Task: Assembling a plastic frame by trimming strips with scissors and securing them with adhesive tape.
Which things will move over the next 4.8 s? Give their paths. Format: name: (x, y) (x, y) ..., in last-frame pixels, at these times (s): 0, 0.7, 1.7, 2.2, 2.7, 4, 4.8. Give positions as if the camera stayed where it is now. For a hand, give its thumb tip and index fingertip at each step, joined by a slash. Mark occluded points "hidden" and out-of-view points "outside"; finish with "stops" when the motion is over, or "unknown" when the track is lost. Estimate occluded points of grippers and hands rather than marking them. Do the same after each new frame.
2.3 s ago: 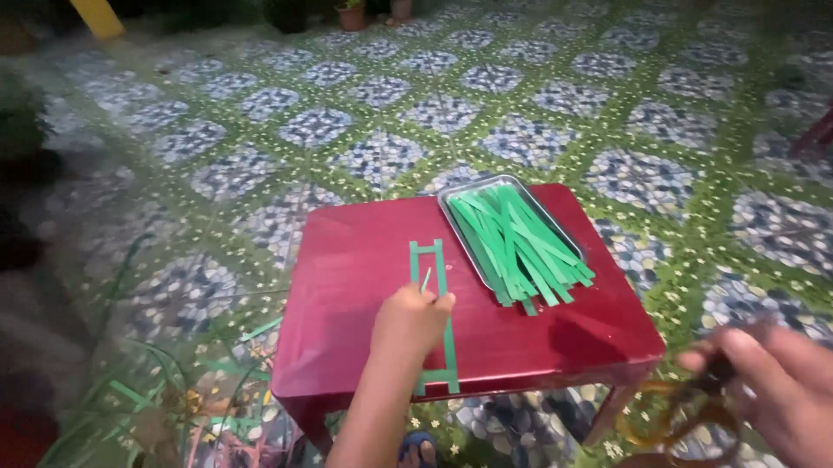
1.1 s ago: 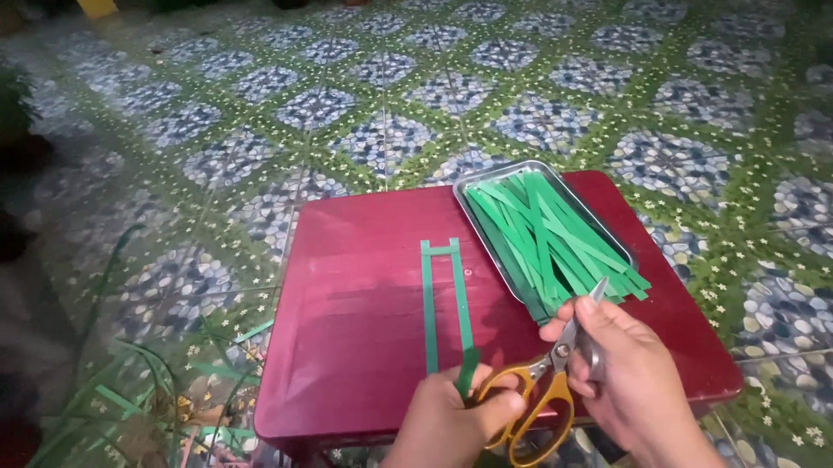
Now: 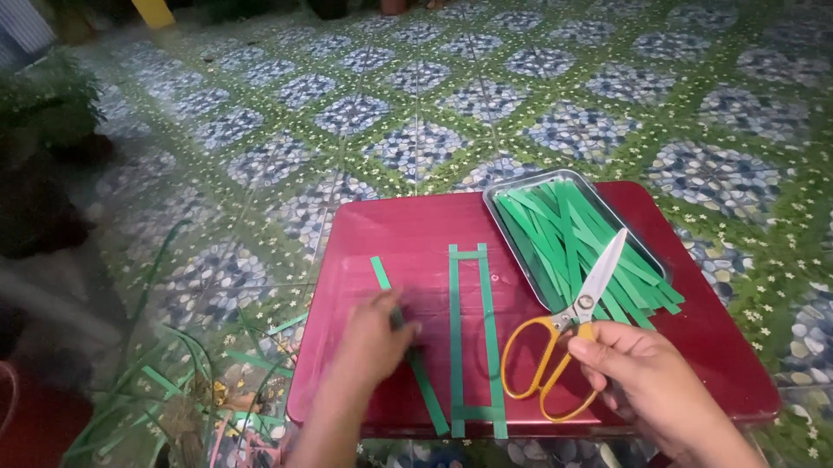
yellow-handled scissors: (568, 322) (514, 377) (454, 348) (455, 351) (458, 381) (551, 332) (575, 323)
long green plastic strip: (409, 346) (393, 322) stops
clear tape roll: hidden hidden hidden hidden (529, 353) (496, 349) (508, 366)
metal tray of green strips: (574, 248) (574, 248) (573, 242) (584, 231) (575, 238) stops
left hand: (415, 322)/(402, 294) (521, 369)/(531, 370) (454, 328)/(473, 335) (456, 329)/(472, 338) (491, 347)/(490, 353) (504, 360)/(492, 334) (525, 378)/(509, 355)
right hand: (570, 337)/(590, 371) (522, 400)/(537, 421) (561, 310)/(559, 312) (612, 311)/(598, 302) (526, 357)/(508, 339) (541, 347)/(518, 344) (590, 347)/(607, 346)

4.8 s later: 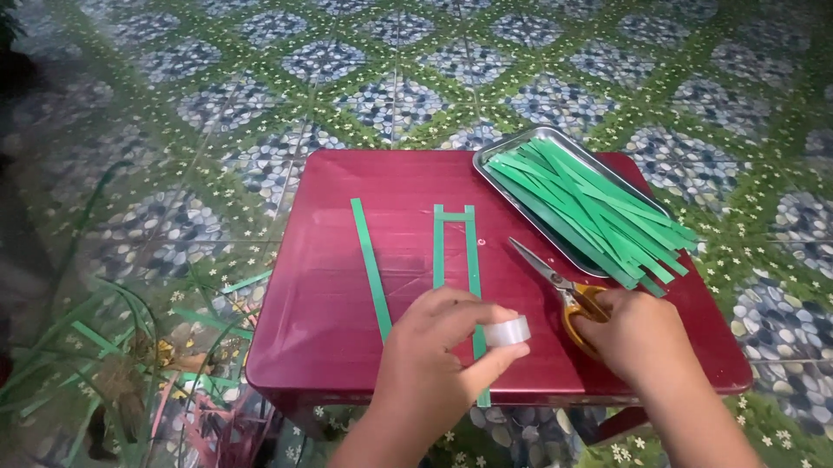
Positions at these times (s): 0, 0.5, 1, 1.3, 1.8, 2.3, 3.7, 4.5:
left hand: (524, 347)/(508, 321) (520, 349)/(513, 310) (509, 326)/(499, 306) (507, 328)/(505, 313) (513, 334)/(504, 326) (513, 339)/(505, 330) (510, 337)/(506, 309) (519, 343)/(519, 325)
right hand: (575, 317)/(591, 317) (552, 334)/(542, 288) (514, 348)/(515, 306) (494, 369)/(496, 316) (495, 375)/(500, 316) (498, 357)/(503, 312) (492, 374)/(518, 327) (506, 365)/(509, 315)

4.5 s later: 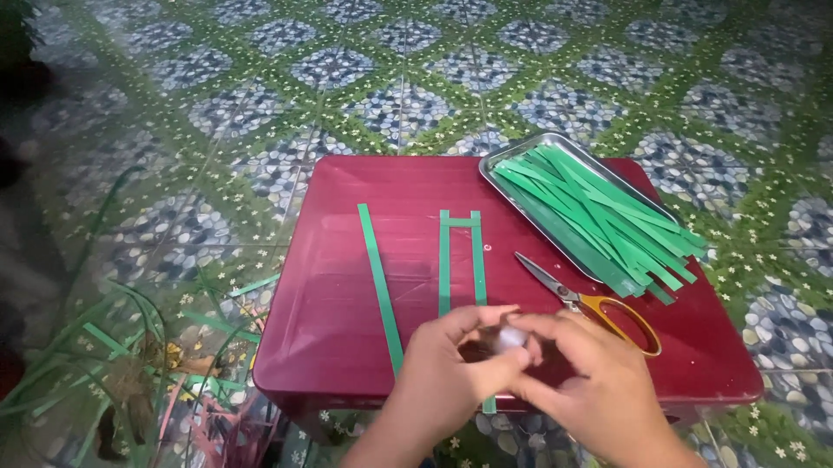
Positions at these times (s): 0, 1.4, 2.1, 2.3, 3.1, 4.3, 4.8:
clear tape roll: (512, 342) (513, 353) (513, 355) (512, 356) (510, 358) (507, 357) (520, 325)
left hand: (527, 351)/(527, 333) (508, 341)/(525, 331) (508, 341)/(524, 333) (508, 344)/(523, 332) (507, 344)/(523, 340) (506, 341)/(521, 345) (505, 323)/(516, 296)
right hand: (513, 373)/(517, 323) (498, 390)/(532, 358) (499, 392)/(532, 356) (499, 392)/(532, 361) (497, 393)/(531, 367) (500, 388)/(527, 369) (519, 348)/(529, 326)

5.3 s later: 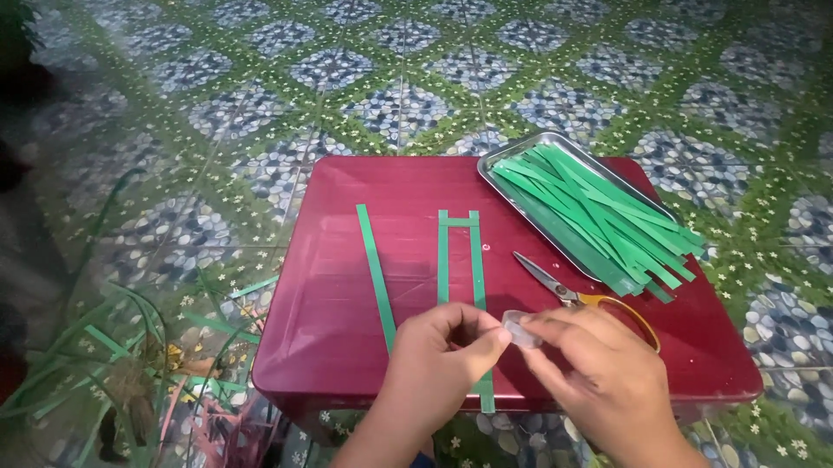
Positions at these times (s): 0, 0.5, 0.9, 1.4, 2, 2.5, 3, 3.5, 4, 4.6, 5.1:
long green plastic strip: (379, 287) (379, 287) (379, 287) (379, 287) (368, 276) (377, 285) (492, 312) (486, 325) (478, 360) (489, 362) (478, 333)
clear tape roll: (522, 329) (518, 333) (514, 333) (522, 322) (536, 315) (539, 312) (561, 297) (552, 305) (550, 311) (536, 322) (531, 327)
left hand: (505, 333)/(501, 344) (499, 335)/(494, 353) (491, 331)/(493, 352) (469, 315)/(464, 325) (360, 303)/(360, 298) (372, 307)/(367, 304) (483, 319)/(494, 301) (480, 303)/(501, 319) (479, 298)/(501, 317) (486, 327)/(499, 305) (501, 324)/(502, 340)
right hand: (518, 345)/(526, 327) (512, 352)/(518, 329) (511, 349)/(514, 326) (520, 341)/(525, 315) (529, 325)/(536, 310) (540, 326)/(545, 306) (560, 311)/(570, 299) (550, 316)/(561, 302) (550, 319)/(559, 307) (539, 330)/(544, 315) (529, 337)/(537, 317)

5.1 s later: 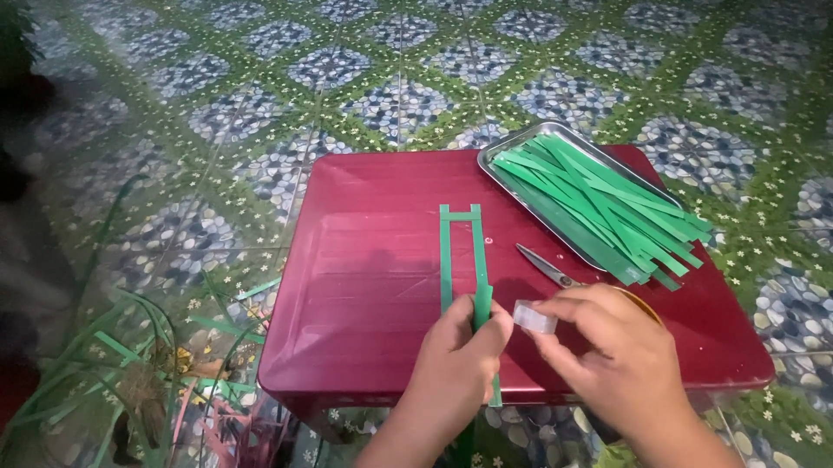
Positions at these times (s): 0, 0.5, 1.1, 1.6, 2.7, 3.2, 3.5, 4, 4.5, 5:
long green plastic strip: (480, 325) (486, 326) (482, 317) (476, 318) (489, 373) stops
left hand: (504, 315)/(505, 332) (509, 318)/(503, 339) (502, 309)/(500, 329) (499, 308)/(492, 329) (491, 306)/(511, 294) (496, 308)/(505, 308) (499, 308)/(507, 313) (497, 309)/(503, 304) (499, 311)/(512, 297) (503, 312)/(514, 297)

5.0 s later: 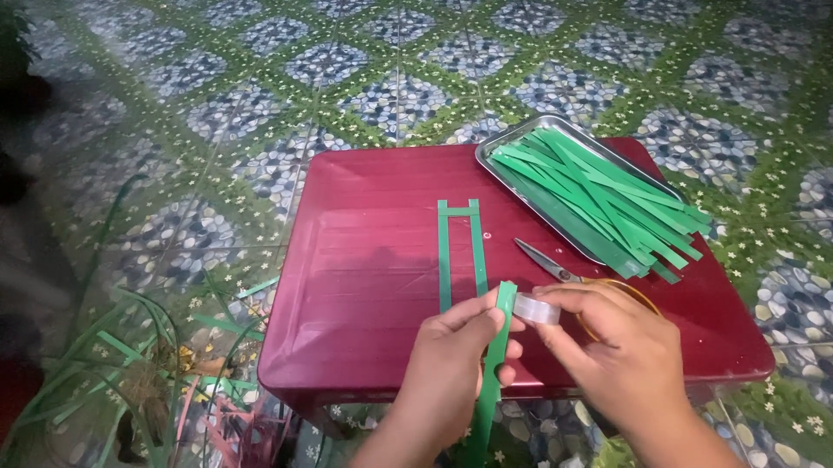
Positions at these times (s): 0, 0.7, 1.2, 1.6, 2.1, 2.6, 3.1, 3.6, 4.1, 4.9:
long green plastic strip: (492, 371) (491, 371) (491, 373) (491, 375) (490, 379) (485, 366) (492, 350) (486, 343) (501, 313) (504, 303)
clear tape roll: (536, 309) (534, 312) (531, 314) (530, 314) (527, 315) (524, 316) (526, 315) (518, 321) (529, 312) (532, 311)
left hand: (500, 307)/(512, 291) (497, 311)/(513, 290) (505, 308)/(526, 305) (507, 311)/(524, 290) (501, 307)/(521, 286) (495, 304)/(493, 319) (486, 310)/(493, 301) (486, 297)/(491, 317) (513, 325)/(505, 300) (494, 313)/(507, 307)
right hand: (538, 316)/(540, 302) (535, 319)/(536, 302) (531, 320)/(532, 304) (529, 321)/(532, 304) (528, 322)/(529, 304) (525, 323)/(526, 305) (526, 321)/(529, 306) (519, 327)/(521, 310) (530, 319)/(534, 304) (531, 319)/(544, 311)

